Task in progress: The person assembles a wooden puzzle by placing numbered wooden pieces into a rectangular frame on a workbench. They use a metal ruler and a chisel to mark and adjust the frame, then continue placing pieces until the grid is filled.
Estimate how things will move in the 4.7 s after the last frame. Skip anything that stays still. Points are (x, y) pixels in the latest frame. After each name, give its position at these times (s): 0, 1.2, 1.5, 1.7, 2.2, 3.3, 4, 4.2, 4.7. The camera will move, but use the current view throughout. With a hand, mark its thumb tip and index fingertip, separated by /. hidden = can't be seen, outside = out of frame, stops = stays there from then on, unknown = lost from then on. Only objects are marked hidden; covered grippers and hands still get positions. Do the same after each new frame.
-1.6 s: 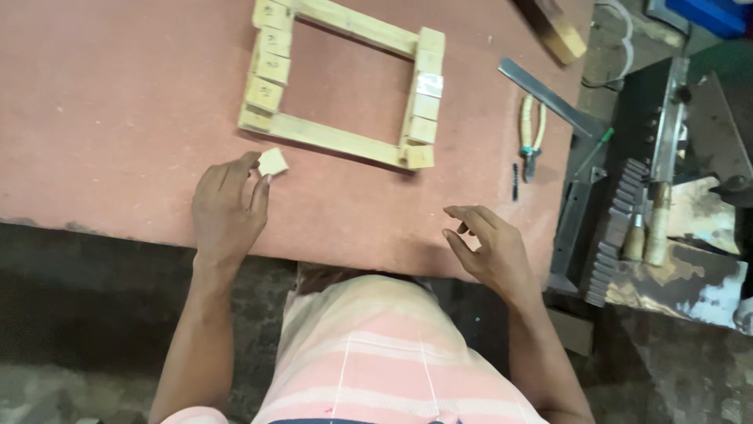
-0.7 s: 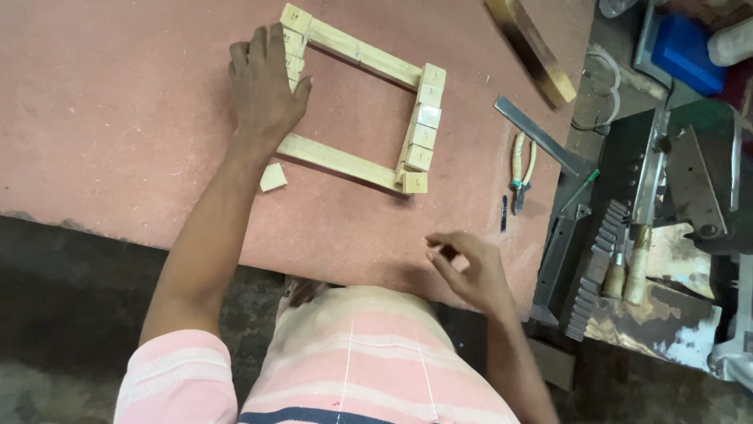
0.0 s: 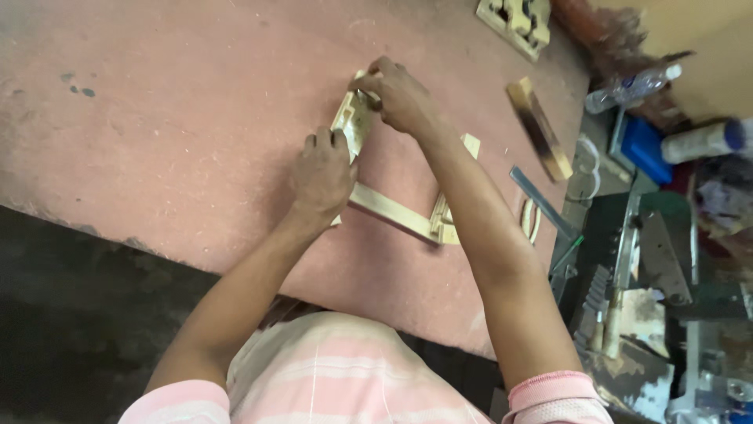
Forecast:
rectangular wooden puzzle frame: (398, 167) (398, 167) (398, 167) (398, 167) (398, 167) (359, 155) (376, 193) stops
five-tile wooden strip numbered 19-23: (349, 124) (186, 133) stops
six-tile wooden strip numbered 7-12: hidden (343, 133) (340, 130) (337, 123) (318, 71) (252, 78) hidden hidden hidden
six-tile wooden strip numbered 1-6: (459, 183) (459, 183) (459, 183) (459, 183) (459, 183) (459, 183) (459, 183) (423, 254) (427, 276)
left hand: (355, 168)/(339, 141) (347, 198)/(320, 152) (339, 185)/(322, 156) (333, 167)/(317, 142) (309, 111)/(302, 82) (343, 223)/(356, 204) (359, 295)/(348, 249) (368, 294)/(361, 250) (371, 304)/(370, 270)
right hand: (382, 107)/(349, 83) (366, 109)/(341, 84) (375, 116)/(344, 102) (358, 101)/(339, 91) (358, 64)/(324, 12) (454, 179)/(452, 144) (445, 254)/(463, 209) (434, 256)/(432, 213) (432, 274)/(430, 250)

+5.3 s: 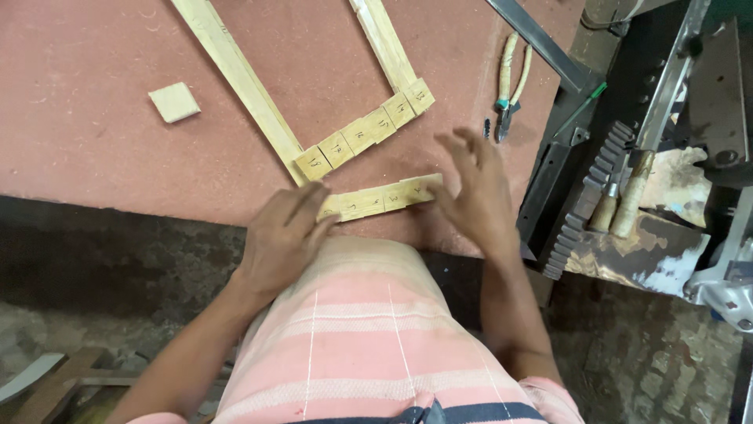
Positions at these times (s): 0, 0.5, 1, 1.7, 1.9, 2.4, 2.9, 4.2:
six-tile wooden strip numbered 13-18: (364, 132) (359, 133) (365, 139) (379, 176) (381, 171) (388, 174) (387, 185) outside
left hand: (337, 220)/(325, 182) (337, 174)/(327, 137) (342, 177)/(332, 140) (343, 211)/(338, 171) (346, 206)/(343, 165) (356, 208)/(353, 167) (350, 217)/(348, 180) outside
right hand: (426, 188)/(436, 134) (401, 138)/(390, 95) (413, 132)/(398, 98) (420, 183)/(412, 148) (425, 178)/(418, 142) (433, 182)/(427, 146) (427, 198)/(422, 163) (476, 37)/(498, 2)

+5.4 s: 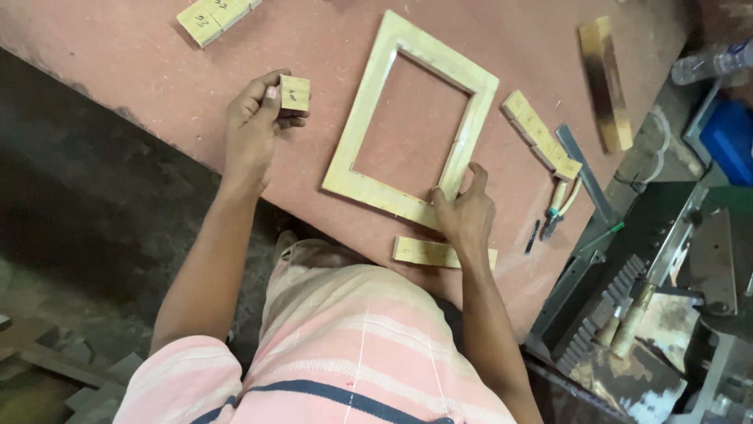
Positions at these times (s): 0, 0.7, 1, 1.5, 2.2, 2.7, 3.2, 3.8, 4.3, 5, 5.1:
rectangular wooden puzzle frame: (409, 127) (384, 119) (384, 119) (384, 123) (378, 125) stops
single square wooden tile: (294, 93) (308, 142) (321, 165) (368, 171) (378, 192) stops
six-tile wooden strip numbered 1-6: (441, 253) (441, 253) (436, 254) (450, 256) (449, 261) (447, 263) (444, 263) (450, 215) (362, 110) (361, 100) (357, 99)
left hand: (272, 85)/(289, 73) (313, 158)/(300, 130) (316, 181)/(315, 144) (345, 177)/(370, 158) (367, 186)/(378, 179) (385, 262)/(403, 226) (394, 278)/(400, 255) (401, 241)/(407, 218) (342, 153)/(333, 135) (348, 156)/(328, 108) (341, 162)/(316, 112)
right hand: (435, 189)/(474, 162) (449, 222)/(456, 205) (440, 244)/(443, 237) (380, 225)/(376, 203) (474, 267)/(486, 256) (480, 298)/(511, 267) (448, 290)/(474, 246) (475, 231)/(472, 200) (399, 106)/(374, 76) (379, 116)/(400, 60) (359, 132)/(380, 76)

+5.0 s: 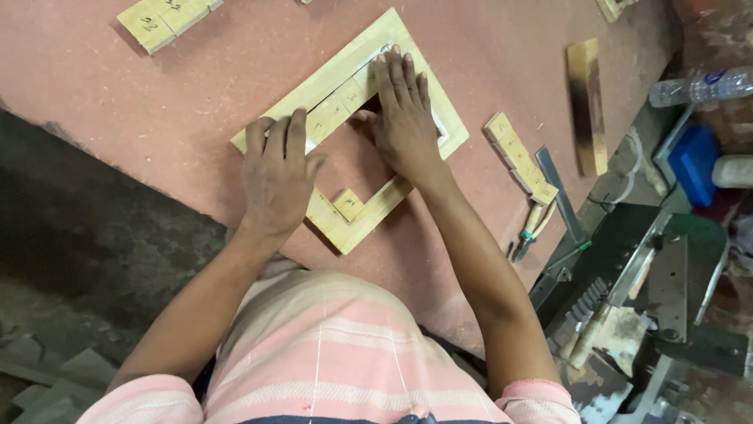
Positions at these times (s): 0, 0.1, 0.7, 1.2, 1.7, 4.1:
rectangular wooden puzzle frame: (353, 133) (354, 133) (365, 127) (368, 127) (370, 134) (370, 134)
six-tile wooden strip numbered 7-12: hidden hidden hidden hidden outside (377, 23)
six-tile wooden strip numbered 1-6: (338, 107) (332, 109) (343, 109) (355, 102) stops
six-tile wooden strip numbered 13-18: (519, 159) (519, 159) (519, 159) (519, 159) (519, 157) (474, 231)
left hand: (322, 162)/(302, 112) (314, 168)/(288, 116) (299, 161)/(276, 104) (298, 149)/(274, 93) (510, 130)/(528, 115) outside/(452, 5)
right hand: (357, 117)/(381, 60) (335, 136)/(359, 78) (318, 171)/(329, 127) (511, 208)/(528, 194) (518, 188)/(541, 150) (315, 39)/(355, 24)

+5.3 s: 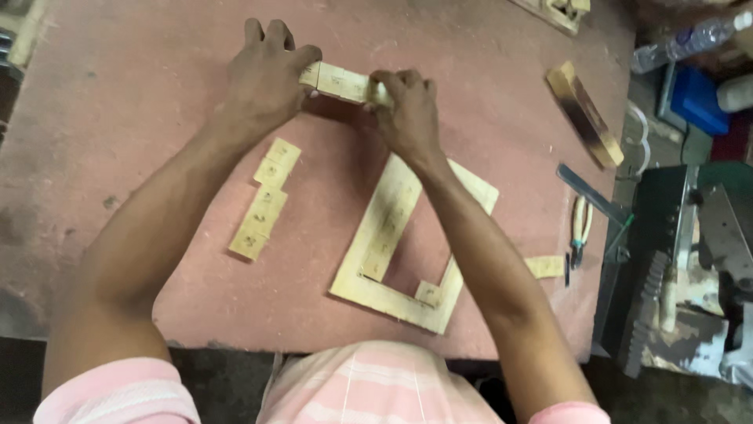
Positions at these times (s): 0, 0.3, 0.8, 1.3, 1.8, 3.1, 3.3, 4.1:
rectangular wooden puzzle frame: (414, 238) (414, 238) (414, 238) (414, 238) (414, 238) (406, 221) (401, 216) (392, 212)
six-tile wooden strip numbered 7-12: (335, 81) (382, 142) (383, 212) (362, 189) (356, 198) (384, 203) (386, 198) (378, 202)
left hand: (318, 96)/(322, 59) (353, 169)/(350, 133) (379, 258)/(362, 231) (362, 242)/(342, 228) (358, 244)/(342, 228) (375, 246)/(340, 204) (377, 241)/(347, 200) (378, 238)/(350, 196)
right hand: (371, 106)/(375, 76) (423, 156)/(424, 124) (424, 190)/(403, 174) (393, 173)/(386, 142) (375, 214)/(369, 166) (407, 223)/(402, 211) (409, 214)/(404, 197) (413, 184)/(399, 159)

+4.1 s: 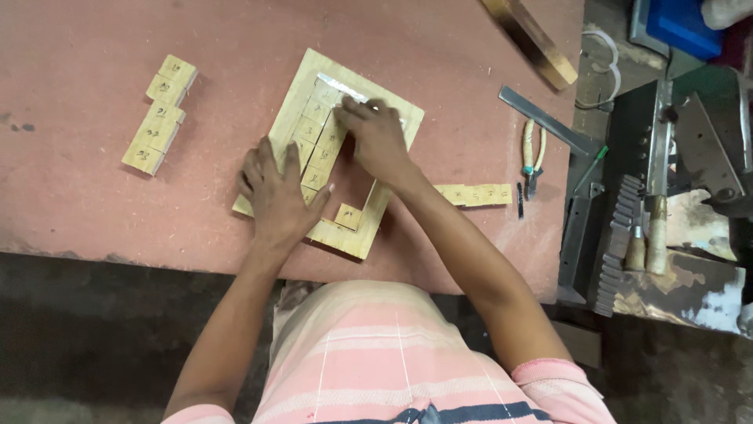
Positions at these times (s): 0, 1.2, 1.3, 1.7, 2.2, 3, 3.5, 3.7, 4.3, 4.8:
rectangular wooden puzzle frame: (332, 155) (326, 152) (326, 152) (326, 152) (326, 152) (333, 155) (327, 153) (316, 157) stops
six-tile wooden strip numbered 7-12: (326, 153) (313, 147) stops
six-tile wooden strip numbered 13-18: (471, 196) (471, 196) (471, 196) (471, 196) (471, 196) (471, 196) (471, 196) (459, 197) (458, 196) (346, 168)
left hand: (327, 188)/(293, 146) (259, 43)/(253, 53) (248, 50)/(233, 28) (331, 94)/(336, 89) (282, 29)/(282, 29) (278, 149)/(272, 119) (316, 210)/(288, 127) (353, 209)/(340, 151) (418, 211)/(422, 190) (336, 209)/(316, 186)
right hand: (361, 133)/(342, 106) (350, 121)/(333, 111) (350, 123)/(333, 107) (348, 128)/(333, 94) (349, 125)/(331, 96) (328, 175)/(331, 152) (396, 192)/(397, 167) (482, 203)/(489, 179) (491, 207)/(486, 179) (394, 137)/(362, 124)

